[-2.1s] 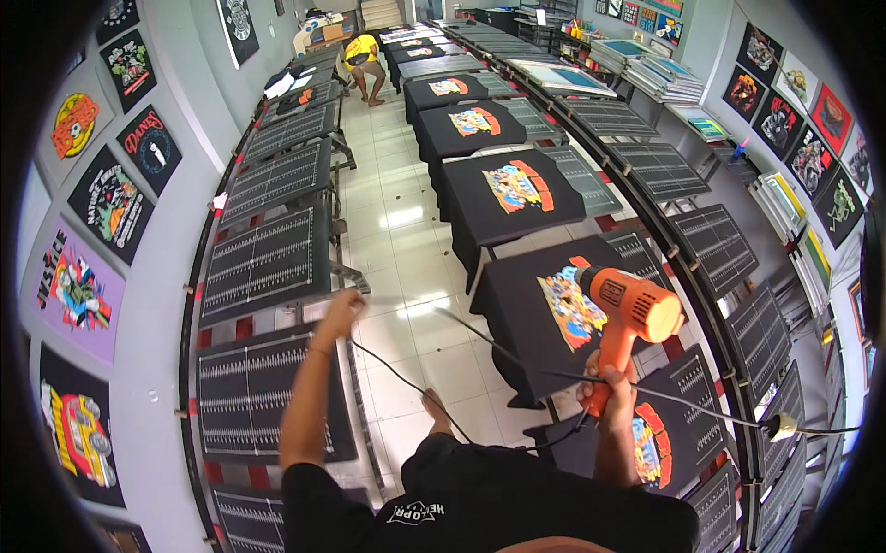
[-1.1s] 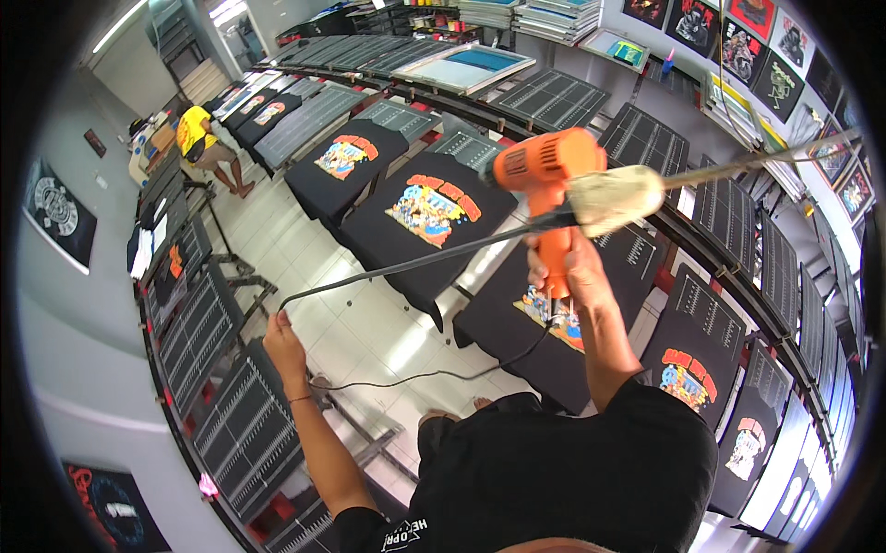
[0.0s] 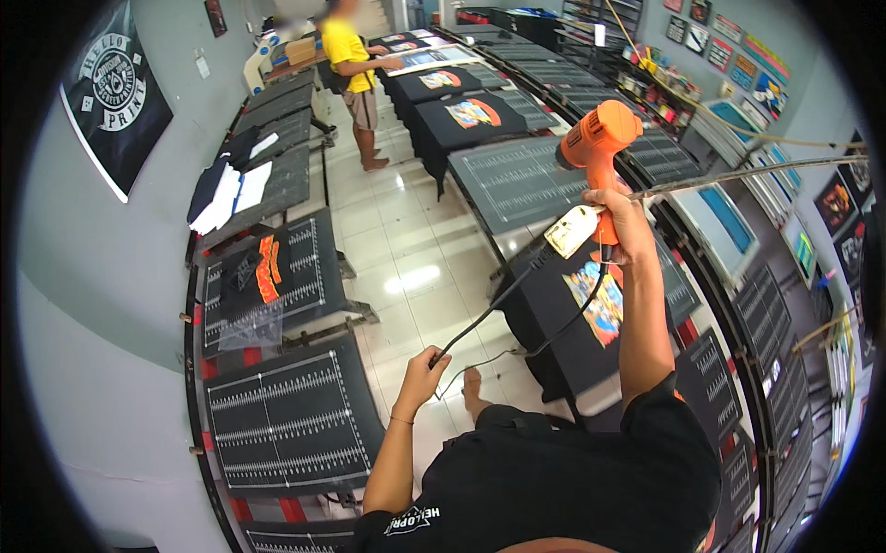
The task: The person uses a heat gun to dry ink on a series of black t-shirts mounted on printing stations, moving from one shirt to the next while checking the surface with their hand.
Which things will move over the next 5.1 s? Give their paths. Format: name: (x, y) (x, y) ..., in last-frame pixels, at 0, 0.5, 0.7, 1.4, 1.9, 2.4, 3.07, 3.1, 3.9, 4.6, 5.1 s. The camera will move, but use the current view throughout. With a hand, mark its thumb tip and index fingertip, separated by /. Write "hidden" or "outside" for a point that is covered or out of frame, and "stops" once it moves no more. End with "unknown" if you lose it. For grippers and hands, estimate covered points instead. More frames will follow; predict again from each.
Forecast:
orange heat gun: (599, 145) (451, 70) (432, 70) (467, 102) (461, 126) (455, 128) stops
black power cord with plug: (464, 335) (399, 180) (393, 156) (389, 133) (413, 142) (441, 150) (440, 183) (441, 186) (440, 172) stops
left hand: (449, 359)/(443, 364) (393, 205)/(392, 217) (387, 180)/(387, 190) (371, 137)/(370, 145) (401, 142)/(396, 149) (439, 150)/(437, 159) (442, 181)/(434, 196) (442, 185)/(435, 200) (442, 169)/(446, 174) stops
right hand: (591, 191)/(589, 191) (445, 91)/(446, 96) (428, 89)/(429, 94) (471, 112)/(461, 123) (447, 142)/(450, 139) (444, 139)/(444, 141) (443, 147)/(444, 146) stops

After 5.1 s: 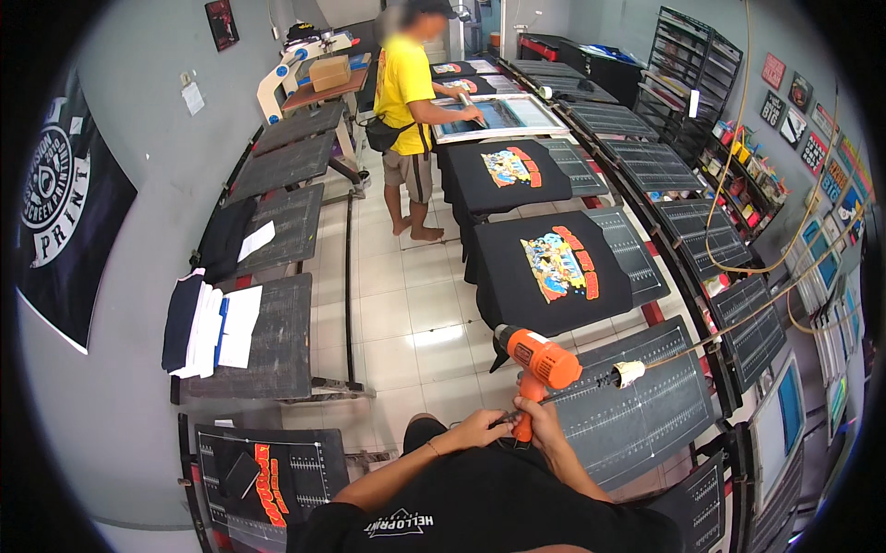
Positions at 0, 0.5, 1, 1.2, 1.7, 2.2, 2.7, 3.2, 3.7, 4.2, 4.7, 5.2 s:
orange heat gun: (539, 365) (535, 365) (541, 368) (542, 367) (536, 366) (537, 369) (538, 370) (537, 370) (529, 377) (546, 354) (590, 302) (544, 202)
black power cord with plug: (509, 418) (503, 420) (507, 421) (506, 419) (502, 418) (502, 419) (502, 420) (501, 420) (500, 431) (492, 390) (422, 329) (404, 329)
left hand: (511, 427)/(516, 421) (509, 431)/(513, 428) (512, 431)/(516, 428) (511, 431)/(515, 427) (506, 429)/(509, 425) (506, 429)/(511, 424) (507, 430)/(511, 424) (506, 431)/(511, 426) (507, 439)/(509, 438) (467, 394)/(456, 404) (385, 334)/(379, 349) (372, 341)/(370, 351)
right hand: (518, 400)/(520, 384) (514, 401)/(516, 383) (518, 402)/(521, 386) (520, 400)/(522, 386) (515, 403)/(518, 386) (517, 405)/(518, 387) (517, 405)/(519, 388) (516, 406)/(518, 388) (510, 414)/(511, 397) (522, 393)/(531, 378) (582, 349)/(579, 332) (544, 239)/(529, 222)

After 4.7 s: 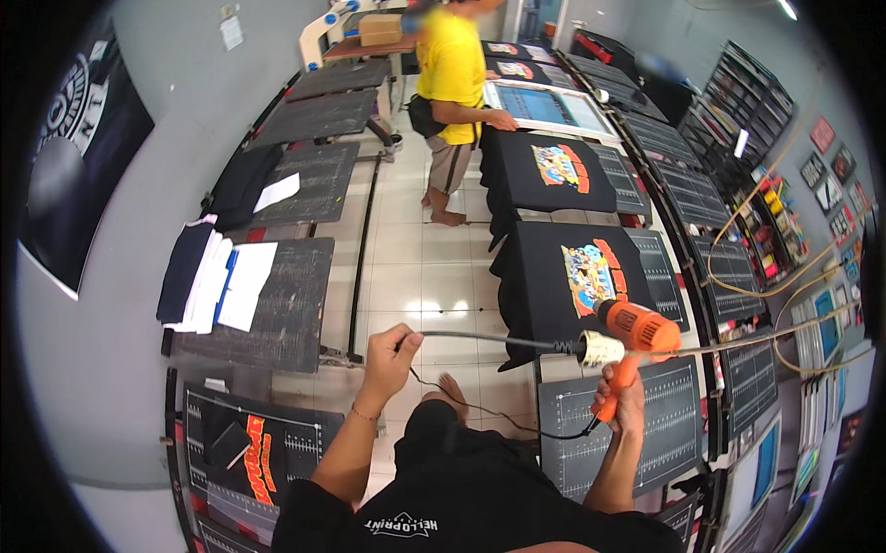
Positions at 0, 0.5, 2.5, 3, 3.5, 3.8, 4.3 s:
orange heat gun: (634, 336) (626, 233) hidden hidden outside outside outside
black power cord with plug: (464, 335) (438, 327) hidden hidden outside outside (451, 12)
left hand: (424, 335)/(411, 348) (402, 334)/(396, 343) unknown
right hand: (619, 383)/(615, 362) (622, 274)/(601, 247) unknown

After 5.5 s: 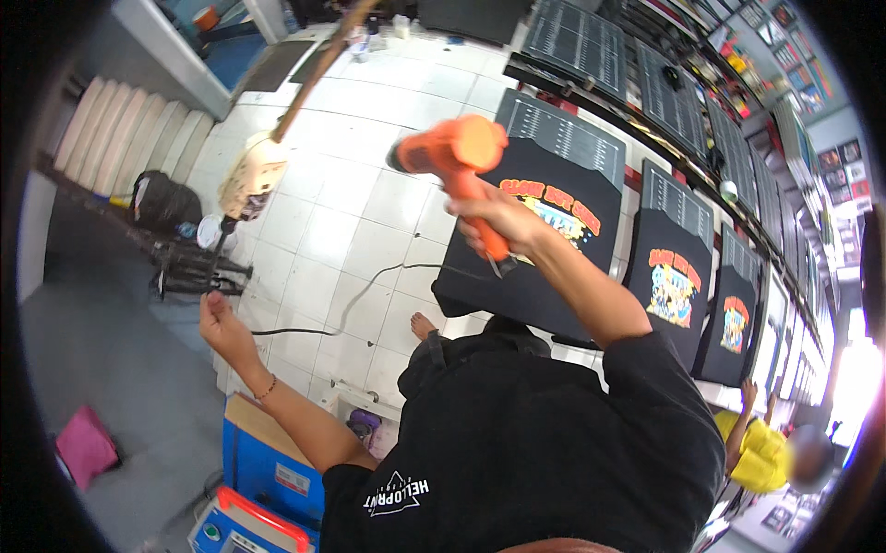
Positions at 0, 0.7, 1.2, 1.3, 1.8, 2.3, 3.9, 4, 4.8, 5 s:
orange heat gun: (455, 159) (599, 207) (590, 190) (594, 197) (553, 156) (538, 155) stops
black power cord with plug: (217, 270) (327, 198) (436, 291) (418, 279) (421, 205) (416, 182) stops
left hand: (212, 290)/(226, 306) (330, 217)/(334, 234) (430, 291)/(427, 312) (417, 285)/(418, 309) (402, 217)/(404, 241) (399, 199)/(402, 223) (400, 197)/(402, 218) stops
right hand: (452, 205)/(448, 195) (612, 239)/(601, 237) (598, 222)/(591, 225) (606, 231)/(597, 231) (563, 191)/(560, 196) (540, 186)/(542, 193) stops

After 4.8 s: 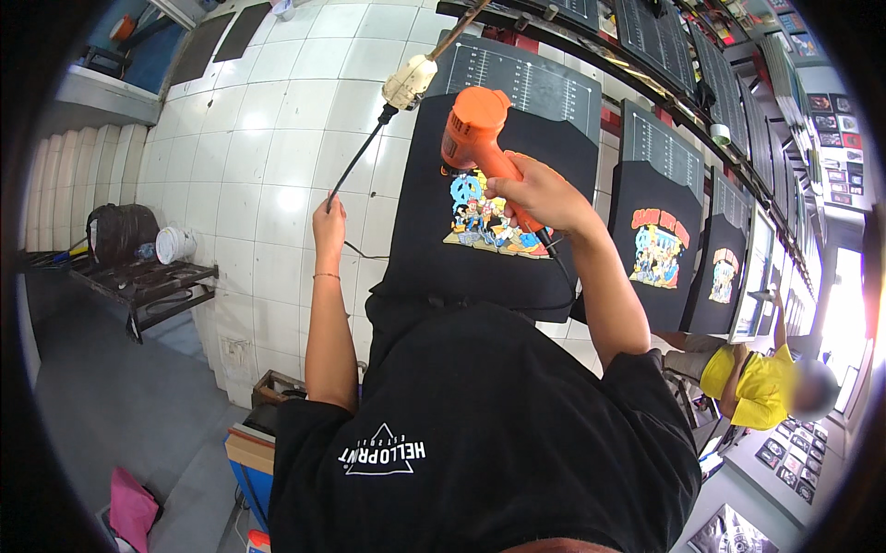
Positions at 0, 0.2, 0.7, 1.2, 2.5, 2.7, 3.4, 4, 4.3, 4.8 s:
orange heat gun: (476, 137) (482, 129) (494, 125) (504, 122) (522, 131) (526, 132) (536, 129) (552, 131) stops
black power cord with plug: (350, 167) (351, 168) (359, 166) (377, 170) (396, 176) (394, 175) (397, 174) (405, 194) stops
left hand: (333, 190)/(341, 214) (335, 190)/(342, 212) (342, 189)/(349, 211) (365, 193)/(368, 212) (378, 194)/(389, 221) (378, 195)/(388, 219) (381, 194)/(387, 215) (389, 210)/(391, 225) stops
right hand: (488, 179)/(495, 181) (491, 179)/(499, 181) (498, 177)/(504, 180) (510, 170)/(511, 171) (523, 179)/(524, 177) (527, 181)/(528, 179) (534, 175)/(533, 179) (549, 173)/(546, 175) (545, 182)/(544, 182) (551, 182)/(550, 182)

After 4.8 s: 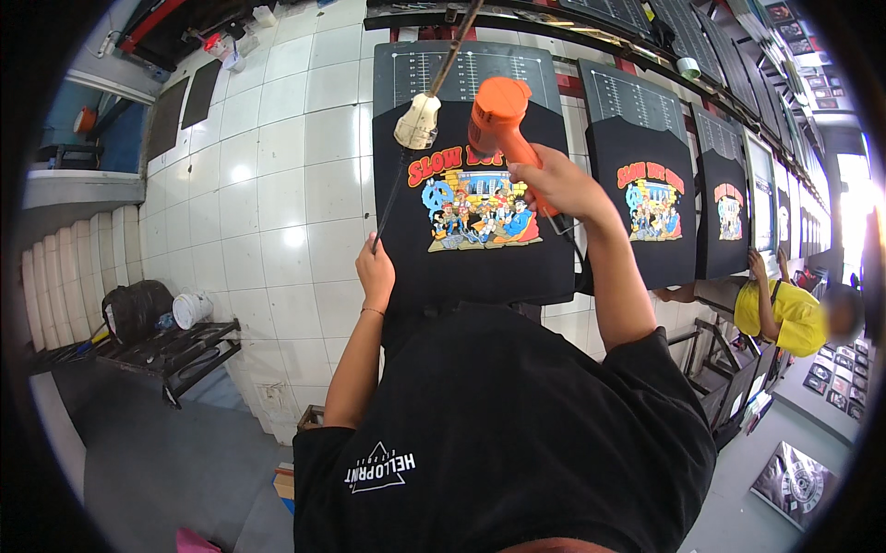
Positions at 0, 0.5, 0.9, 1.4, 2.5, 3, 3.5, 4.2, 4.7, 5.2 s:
orange heat gun: (500, 122) (511, 127) (521, 121) (527, 130) (544, 137) (550, 129) (556, 131) (567, 139) (576, 149) (591, 153)
black power cord with plug: (385, 212) (383, 209) (386, 212) (383, 208) (387, 271) (432, 247) (437, 238) stops
left hand: (375, 233)/(382, 242) (375, 234)/(381, 239) (375, 234)/(381, 240) (375, 234)/(380, 240) (377, 296)/(378, 316) (413, 267)/(410, 280) (419, 190)/(401, 169) (442, 202)/(413, 175) (446, 198)/(418, 166) (446, 207)/(419, 176)
right hand: (512, 169)/(514, 168) (522, 168)/(524, 170) (530, 165)/(530, 168) (540, 172)/(540, 175) (559, 172)/(554, 175) (562, 165)/(559, 168) (567, 172)/(563, 175) (577, 183)/(573, 185) (586, 192)/(582, 192) (599, 197)/(595, 198)

